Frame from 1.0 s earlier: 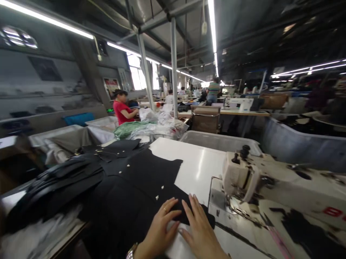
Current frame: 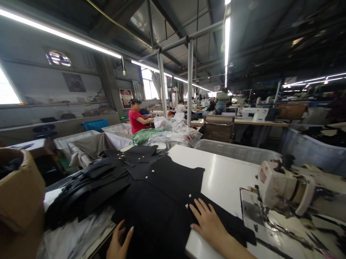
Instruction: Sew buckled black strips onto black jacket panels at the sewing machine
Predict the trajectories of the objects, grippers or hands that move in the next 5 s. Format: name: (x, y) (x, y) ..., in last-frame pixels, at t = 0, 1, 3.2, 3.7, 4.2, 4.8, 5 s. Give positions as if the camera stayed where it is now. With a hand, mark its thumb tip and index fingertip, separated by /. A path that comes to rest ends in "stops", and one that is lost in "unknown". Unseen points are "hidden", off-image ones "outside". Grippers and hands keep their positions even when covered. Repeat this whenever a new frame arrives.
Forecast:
small metal bobbin: hidden hidden hidden hidden hidden (158, 133) (168, 143)
left hand: (129, 227)/(124, 221) (131, 176)/(130, 175) unknown
right hand: (192, 226)/(189, 206) (175, 182)/(174, 176) unknown

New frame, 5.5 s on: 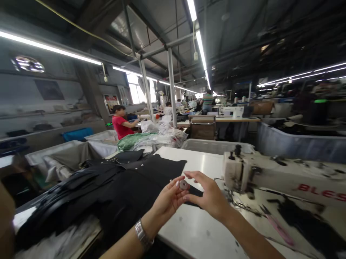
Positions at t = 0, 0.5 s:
small metal bobbin: (183, 185) (248, 209)
left hand: (181, 184)/(184, 179) (244, 213)/(241, 204)
right hand: (185, 196)/(184, 174) (261, 229)/(255, 213)

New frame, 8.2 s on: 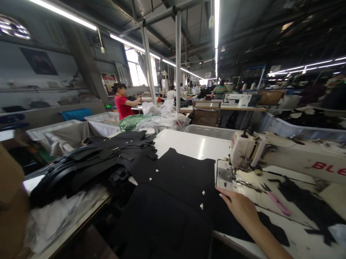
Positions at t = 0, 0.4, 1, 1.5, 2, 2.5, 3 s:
black jacket panel: (173, 198) (180, 200) (194, 219) (195, 218) (195, 205) (214, 187) (214, 187)
right hand: (222, 195)/(217, 189) (230, 202)/(222, 195) (255, 225)/(243, 215) (257, 225)/(249, 216) (313, 234)/(301, 225) (311, 214)/(300, 205) outside/(341, 244)

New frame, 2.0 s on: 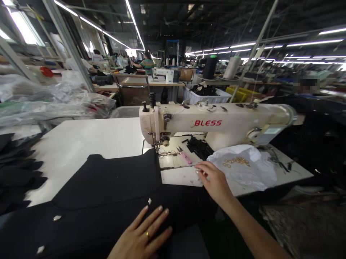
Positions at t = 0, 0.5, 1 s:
black jacket panel: (103, 216) (114, 185) (114, 185)
left hand: (156, 240)/(171, 228) (179, 176)/(182, 173) (185, 173)/(183, 174)
right hand: (197, 171)/(193, 169) (198, 157)/(194, 153) (212, 168)/(208, 168)

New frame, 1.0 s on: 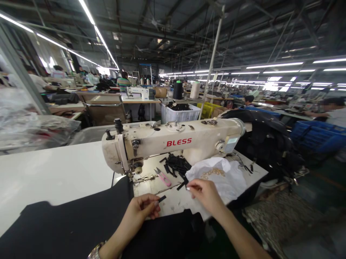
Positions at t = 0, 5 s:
short black strip: (162, 199) (148, 195)
left hand: (161, 201)/(160, 202) (144, 202)/(141, 202)
right hand: (190, 186)/(186, 187) (152, 195)/(153, 193)

